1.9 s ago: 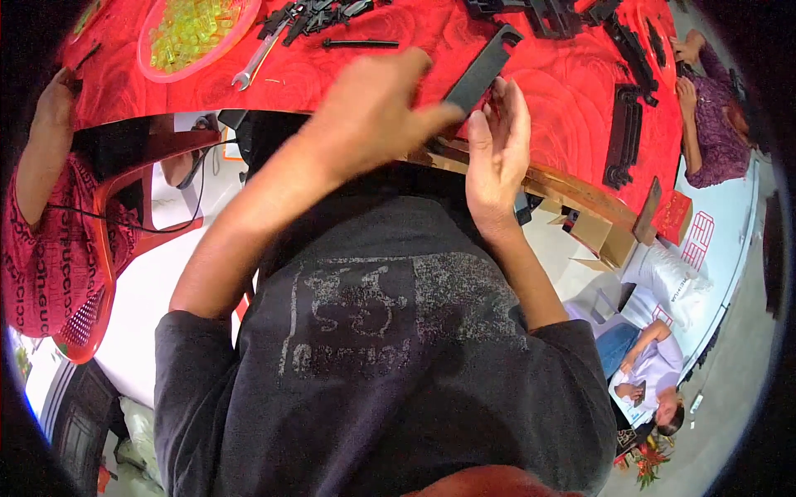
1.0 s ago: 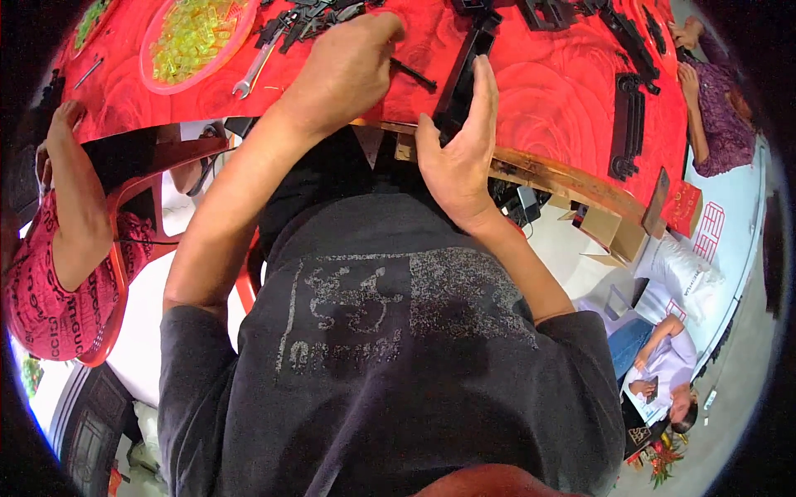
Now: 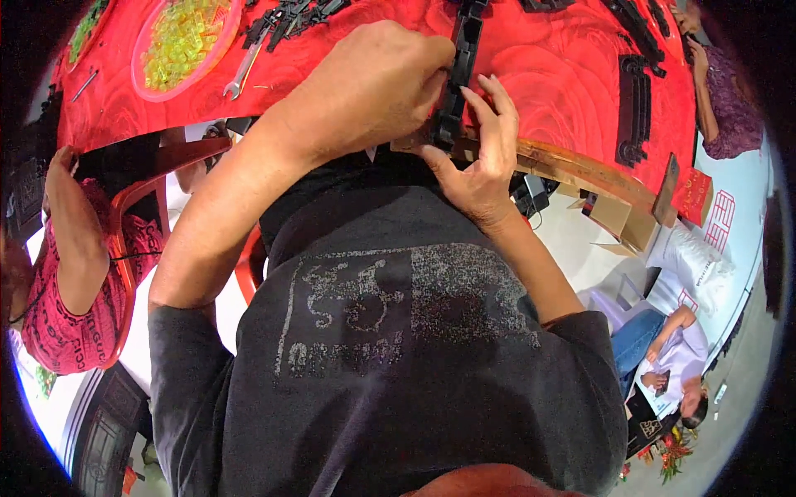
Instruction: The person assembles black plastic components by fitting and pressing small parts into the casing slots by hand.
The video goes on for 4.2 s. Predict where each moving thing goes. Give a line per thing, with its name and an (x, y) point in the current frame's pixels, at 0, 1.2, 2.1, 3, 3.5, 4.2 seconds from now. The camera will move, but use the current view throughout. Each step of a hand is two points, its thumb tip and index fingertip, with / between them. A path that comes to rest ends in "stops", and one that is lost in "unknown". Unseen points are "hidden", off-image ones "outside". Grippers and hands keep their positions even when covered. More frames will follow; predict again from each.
black plastic slide casing: (460, 68) (460, 70) (460, 69) (458, 68) (459, 63) (480, 96)
left hand: (441, 74)/(431, 68) (436, 98)/(429, 89) (437, 103)/(429, 92) (445, 103)/(435, 97) (447, 100)/(433, 92) (469, 128)/(448, 135)
right hand: (416, 147)/(476, 87) (460, 141)/(463, 43) (460, 118)/(463, 54) (463, 116)/(464, 54) (461, 119)/(460, 48) (507, 126)/(504, 100)

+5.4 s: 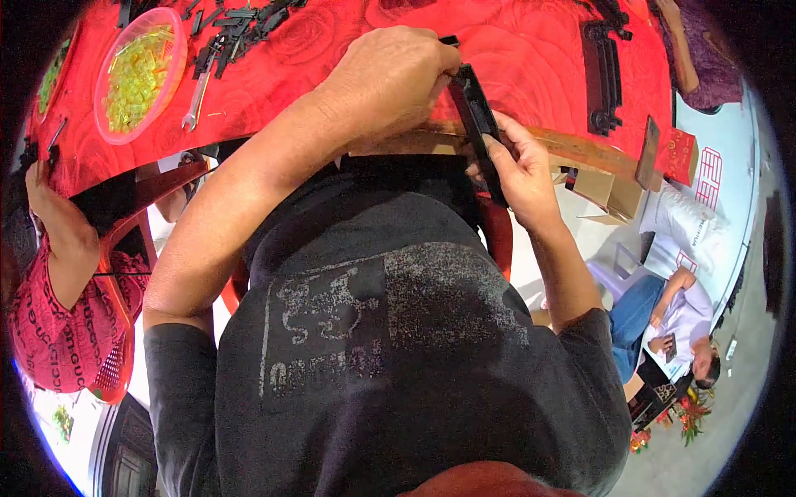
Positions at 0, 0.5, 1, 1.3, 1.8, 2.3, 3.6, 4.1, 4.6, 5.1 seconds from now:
black plastic slide casing: (476, 118) (477, 107) (477, 85) stops
thin black rod tool: hidden hidden (413, 75) (434, 54) hidden hidden hidden hidden hidden hidden
left hand: (436, 76)/(440, 67) (435, 50)/(420, 47) (402, 73)/(393, 70) (421, 50)/(416, 45) (453, 57)/(444, 52) (468, 51)/(463, 44) (457, 63)/(450, 59) (457, 56)/(446, 52) (463, 60)/(449, 58) (470, 65)/(471, 56)
right hand: (483, 139)/(474, 114) (489, 132)/(485, 109) (501, 117)/(501, 100) (489, 124)/(502, 99) (477, 129)/(489, 96) (480, 126)/(486, 91) (476, 129)/(479, 91) (480, 122)/(482, 86) stops

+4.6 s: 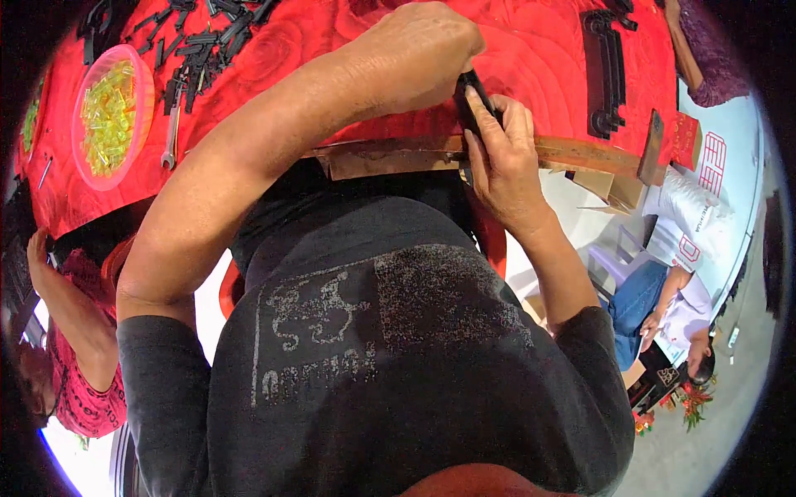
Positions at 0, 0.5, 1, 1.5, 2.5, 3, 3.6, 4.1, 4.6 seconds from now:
black plastic slide casing: (469, 89) (470, 88) (467, 83) (467, 87) (568, 70) (577, 69) (493, 107) (464, 145) (462, 155)
thin black rod tool: hidden hidden (399, 76) (391, 83) (385, 89) (385, 87) hidden hidden hidden
left hand: (450, 65)/(433, 63) (458, 69)/(458, 58) (400, 75)/(397, 63) (384, 83)/(377, 80) (380, 89)/(377, 84) (379, 90)/(378, 86) (444, 69)/(454, 29) (441, 134)/(420, 120) (436, 142)/(409, 137)
right hand: (472, 134)/(470, 92) (473, 132)/(469, 90) (465, 135)/(503, 105) (473, 150)/(495, 124) (568, 109)/(565, 100) (573, 106)/(595, 93) (500, 156)/(499, 113) (489, 167)/(472, 146) (486, 176)/(471, 160)

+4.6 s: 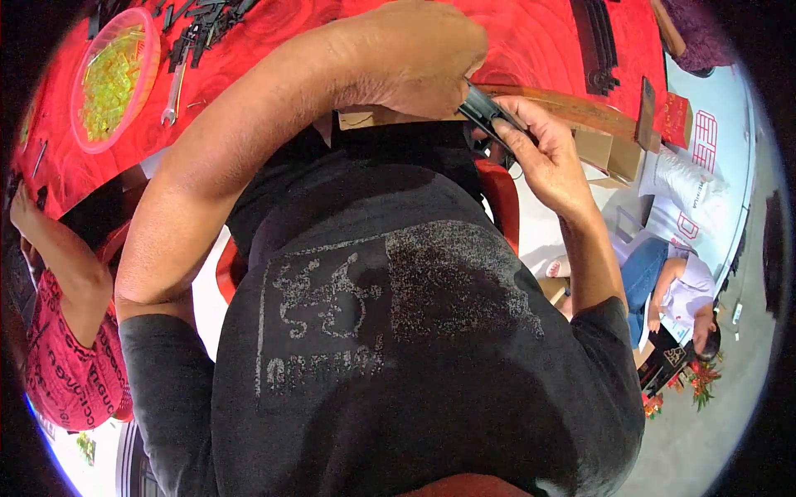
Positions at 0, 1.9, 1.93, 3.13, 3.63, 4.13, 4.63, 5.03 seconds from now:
black plastic slide casing: (473, 102) (465, 105) (465, 105) (458, 97) (463, 99) (476, 104) (581, 44) (582, 33)
left hand: (448, 84)/(421, 81) (450, 96)/(420, 76) (449, 96)/(422, 75) (437, 78)/(423, 63) (441, 80)/(430, 62) (465, 69)/(455, 31) (617, 380)/(630, 322) (604, 393)/(635, 330)
right hand: (496, 126)/(479, 113) (484, 128)/(478, 118) (484, 128)/(478, 118) (488, 127)/(481, 114) (493, 131)/(483, 105) (495, 129)/(484, 104) (563, 76)/(582, 70) (575, 64)/(599, 57)

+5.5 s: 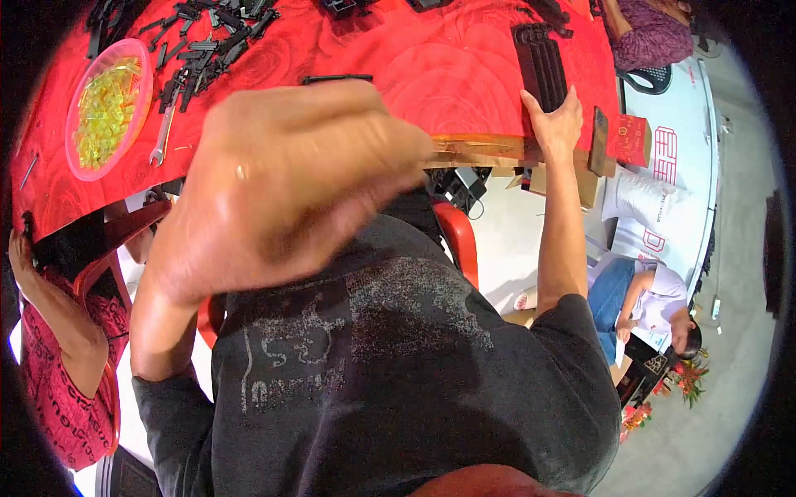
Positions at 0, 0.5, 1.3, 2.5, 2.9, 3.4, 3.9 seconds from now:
thin black rod tool: (337, 78) (331, 76) (306, 70) (300, 71) (300, 70) (251, 60) (251, 60)
black plastic slide casing: hidden hidden outside outside (417, 46) (394, 73) (382, 75)
bunch of black plastic casings: hidden hidden outside (336, 3) stops
left hand: (404, 200)/(431, 163) (320, 87)/(316, 77) (304, 84)/(288, 75) (301, 82)/(281, 79) (296, 80)/(277, 77) (272, 75)/(258, 68) (238, 70)/(227, 65)
right hand: (524, 95)/(575, 86) (523, 97)/(571, 86) outside (411, 11)/(428, 11) (444, 64)/(440, 70) (424, 91)/(404, 83) (417, 103)/(421, 78)

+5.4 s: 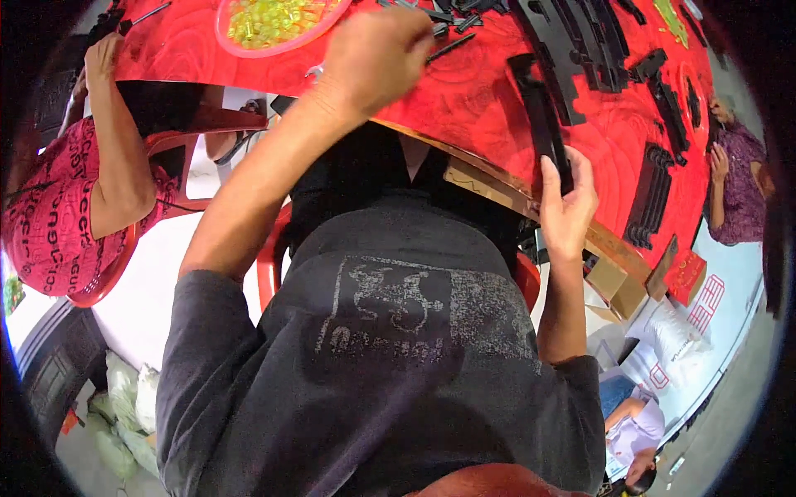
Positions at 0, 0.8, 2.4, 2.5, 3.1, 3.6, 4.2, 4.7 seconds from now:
black plastic slide casing: (542, 121) (518, 121) (531, 136) (531, 135) (531, 138) (532, 131) (528, 117) (529, 115)
left hand: (430, 44)/(424, 36) (318, 5)/(315, 4) (538, 103)/(534, 91) (537, 101)/(533, 88) (534, 119)/(529, 110) (531, 139)/(525, 117) (506, 172)/(513, 151) (506, 171)/(521, 128)
right hand: (545, 162)/(554, 152) (518, 161)/(529, 133) (525, 156)/(535, 129) (524, 157)/(534, 130) (525, 158)/(535, 131) (530, 153)/(538, 129) (527, 155)/(539, 128) (525, 158)/(539, 128)

